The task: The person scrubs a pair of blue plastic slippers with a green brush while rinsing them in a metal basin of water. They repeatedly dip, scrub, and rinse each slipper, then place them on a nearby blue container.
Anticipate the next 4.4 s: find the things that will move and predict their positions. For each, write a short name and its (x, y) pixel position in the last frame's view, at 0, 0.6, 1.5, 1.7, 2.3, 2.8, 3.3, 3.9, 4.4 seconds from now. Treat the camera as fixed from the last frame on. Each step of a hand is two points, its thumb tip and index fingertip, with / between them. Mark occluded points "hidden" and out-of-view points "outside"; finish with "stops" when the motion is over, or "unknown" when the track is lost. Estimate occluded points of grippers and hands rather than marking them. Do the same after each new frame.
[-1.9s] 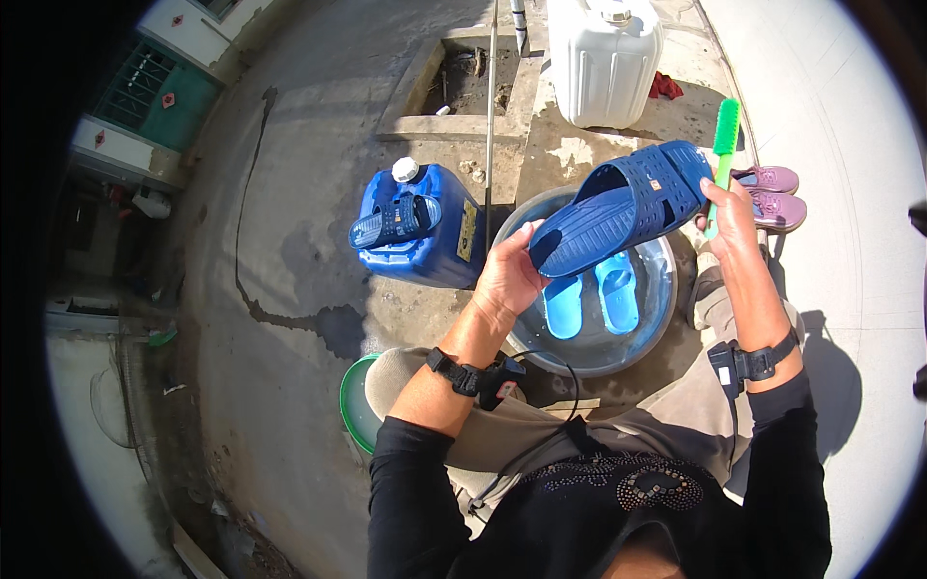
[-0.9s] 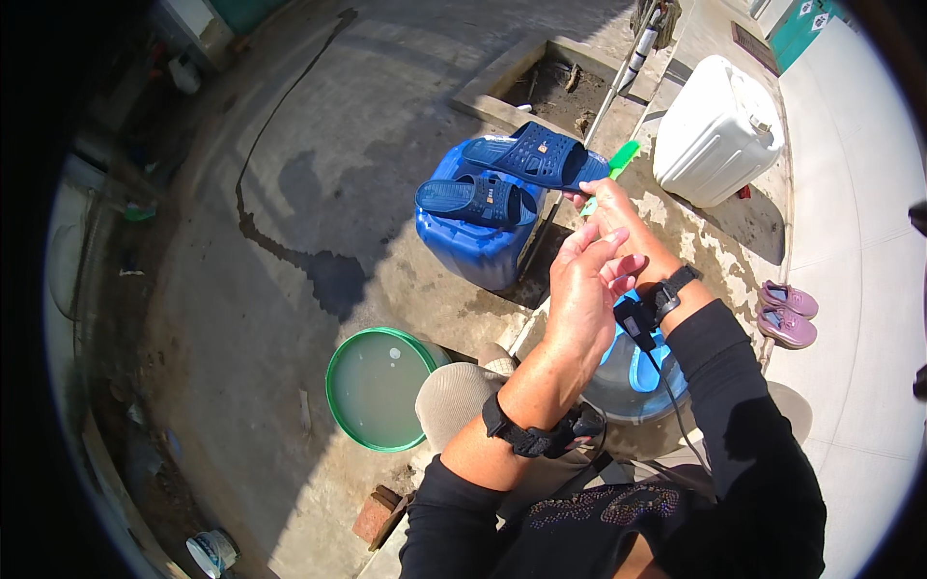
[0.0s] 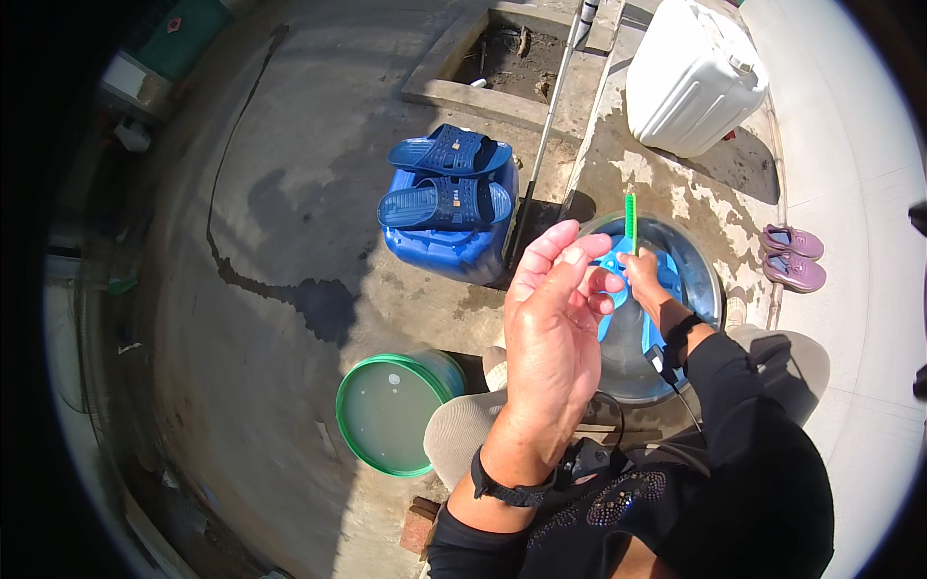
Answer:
green scrub brush: (630, 232) (627, 283) (631, 298) (637, 312) (635, 307) (697, 321) (670, 304) (692, 233) (685, 252)
light blue slipper: (610, 289) (603, 282) (611, 314) (610, 315) (618, 310) (696, 298) (678, 274) (693, 277) (701, 258)
left hand: (575, 249)/(572, 226) (476, 253)/(486, 220) (504, 237)/(518, 220) (522, 239)/(537, 222) (589, 244)/(588, 236) (674, 334)/(662, 319) (647, 318)/(641, 296) (641, 329)/(638, 302) (641, 305)/(636, 276)
right hand: (614, 251)/(620, 254) (606, 283)/(607, 291) (623, 297)/(619, 314) (628, 323)/(629, 327) (622, 328)/(627, 330) (683, 318)/(678, 320) (674, 342)/(679, 311) (692, 274)/(682, 286) (681, 270)/(676, 251)

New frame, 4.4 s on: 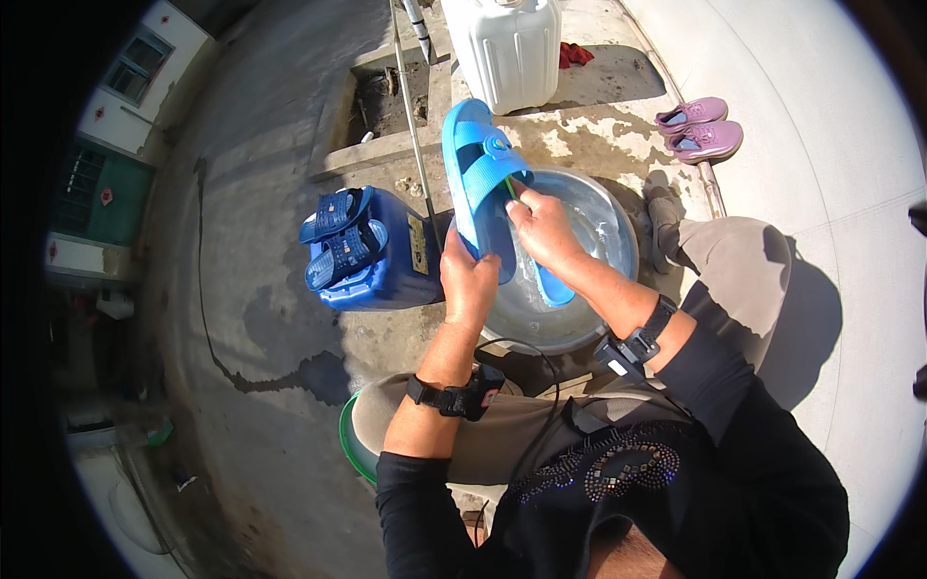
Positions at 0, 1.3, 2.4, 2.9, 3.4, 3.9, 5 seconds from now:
green scrub brush: (511, 188) (555, 220) (569, 142) (556, 166) (577, 110) (625, 61) (624, 90)
light blue slipper: (481, 188) (458, 179) (532, 217) (516, 196) (496, 236) (530, 217) (537, 268)
light blue slipper: (552, 275) (552, 275) (552, 275) (552, 275) (552, 275) (552, 275) (598, 221)
left hand: (489, 254)/(475, 233) (456, 230)/(478, 222) (496, 256)/(512, 246) (479, 252)/(460, 214) (467, 262)/(448, 249) (547, 277)/(537, 235) (555, 281)/(545, 293)
right hand: (510, 205)/(508, 192) (607, 260)/(585, 226) (605, 182)/(592, 157) (593, 204)/(578, 170) (617, 133)/(598, 117) (661, 102)/(642, 85) (663, 127)/(643, 104)

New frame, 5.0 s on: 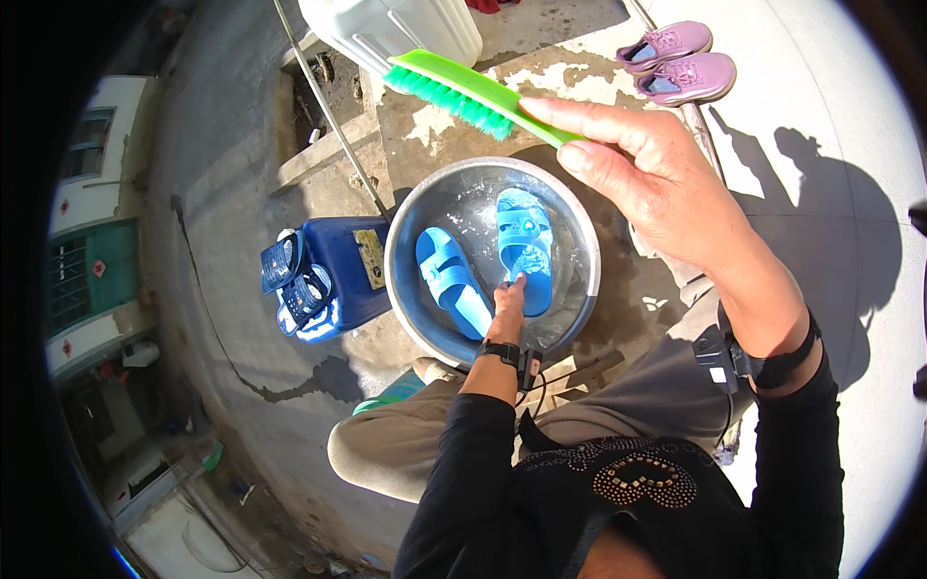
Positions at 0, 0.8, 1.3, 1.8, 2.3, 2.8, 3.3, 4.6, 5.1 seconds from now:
green scrub brush: (485, 101) (473, 147) (418, 174) (446, 149) (451, 159) (424, 256) (395, 231) (396, 219) (445, 127)
light blue slipper: (524, 250) (432, 256) (411, 222) (421, 246) (415, 250) (386, 222) (382, 210) (336, 218) (370, 222)
left hand: (521, 270)/(515, 279) (410, 305)/(434, 292) (396, 288)/(366, 266) (397, 304)/(387, 268) (397, 306)/(390, 272) (376, 273)/(372, 253) (373, 263)/(368, 241) (357, 277)/(316, 264) (366, 291)/(343, 261)
right hand: (564, 152)/(530, 110) (528, 170)/(500, 143) (479, 204)/(453, 171) (518, 180)/(480, 147) (507, 183)/(486, 158) (494, 271)/(452, 249) (433, 266)/(416, 238) (461, 253)/(422, 215) (494, 169)/(460, 136)

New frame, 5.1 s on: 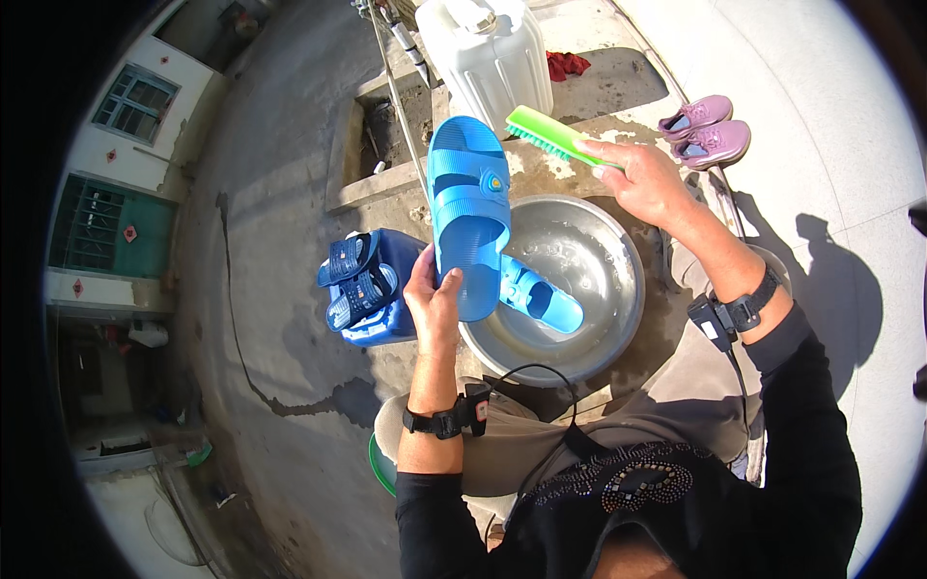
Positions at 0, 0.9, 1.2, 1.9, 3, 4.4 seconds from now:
green scrub brush: (561, 140) (542, 147) (524, 171) (602, 99) (604, 113) (569, 128)
light blue slipper: (469, 216) (458, 231) (486, 244) (565, 268) (570, 275) (578, 273)
left hand: (457, 270)/(439, 243) (448, 265)/(468, 257) (466, 265)/(493, 270) (559, 280)/(557, 286) (582, 309)/(573, 275) (555, 330)/(536, 332)
right hand: (591, 175)/(569, 149) (578, 188)/(555, 157) (567, 204)/(544, 175) (638, 145)/(627, 114) (660, 163)/(641, 121) (623, 174)/(600, 135)

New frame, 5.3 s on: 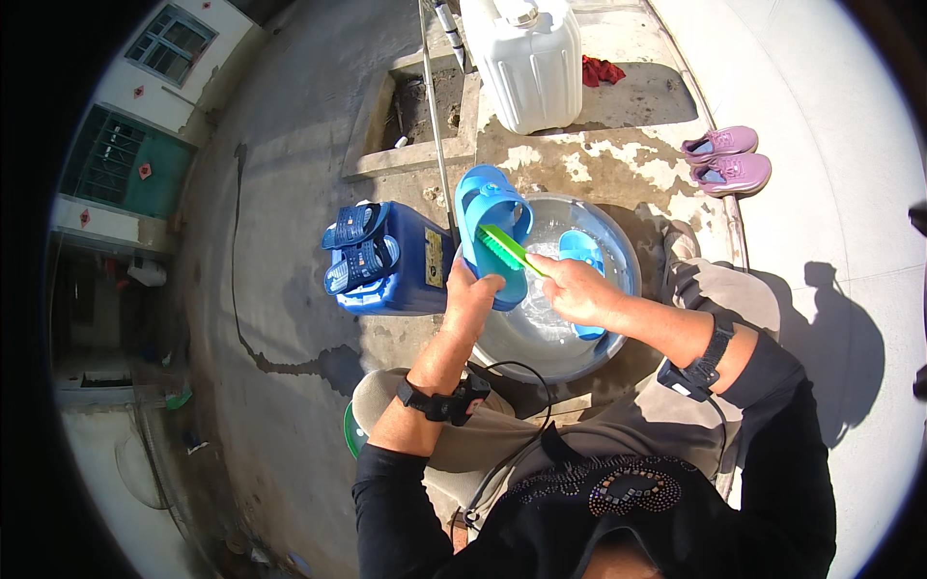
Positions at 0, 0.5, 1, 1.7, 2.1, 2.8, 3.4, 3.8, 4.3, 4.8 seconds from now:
green scrub brush: (511, 253) (494, 229) (521, 216) (517, 183) (522, 193) (528, 190) (541, 169) (557, 160) (535, 175) (569, 160)
light blue slipper: (492, 232) (460, 203) (478, 209) (464, 197) (490, 207) (494, 221) (485, 220) (509, 216) (516, 213) (519, 228)
left hand: (501, 280)/(493, 262) (496, 264)/(480, 246) (482, 259)/(471, 243) (449, 243)/(466, 228) (458, 265)/(489, 250) (486, 264)/(475, 225) (484, 269)/(466, 232) (485, 275)/(468, 239) (484, 271)/(476, 244) (478, 274)/(479, 248)
right hand: (544, 279)/(529, 252) (504, 251)/(502, 234) (512, 222)/(512, 223) (561, 223)/(544, 187) (567, 225)/(549, 193) (574, 223)/(557, 195) (571, 209)/(562, 176) (590, 197)/(579, 174) (581, 216)/(564, 182) (600, 195)/(589, 170)

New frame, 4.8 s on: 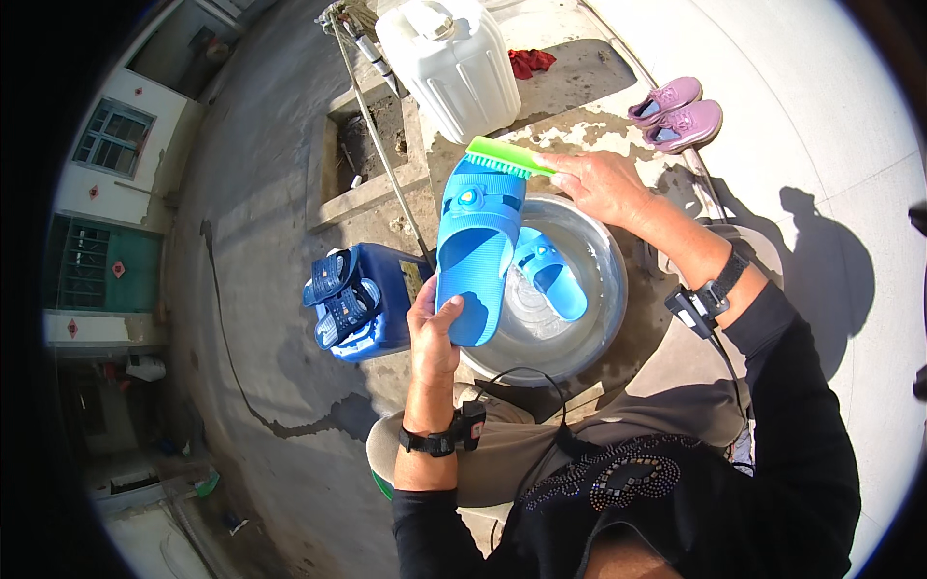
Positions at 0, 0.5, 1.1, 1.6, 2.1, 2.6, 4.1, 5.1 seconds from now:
green scrub brush: (517, 159) (504, 189) (536, 139) (539, 225) (535, 269) (540, 274) (510, 258) (456, 232)
light blue slipper: (478, 246) (472, 248) (460, 272) (499, 292) (509, 279) (512, 286) (470, 250) (437, 254)
light blue slipper: (549, 272) (549, 272) (549, 272) (549, 272) (543, 257) (550, 266) (531, 311) (531, 311)
left hand: (457, 296)/(452, 270) (454, 301)/(452, 275) (452, 304)/(447, 295) (519, 316)/(470, 302) (548, 317)/(503, 285) (543, 323)/(510, 291) (482, 273)/(506, 278) (446, 256)/(461, 247)
right hand: (557, 185)/(540, 163) (549, 210)/(526, 190) (574, 167)/(557, 140) (555, 253)/(560, 227) (554, 295)/(546, 262) (564, 301)/(550, 270) (562, 274)/(534, 254) (515, 258)/(477, 236)

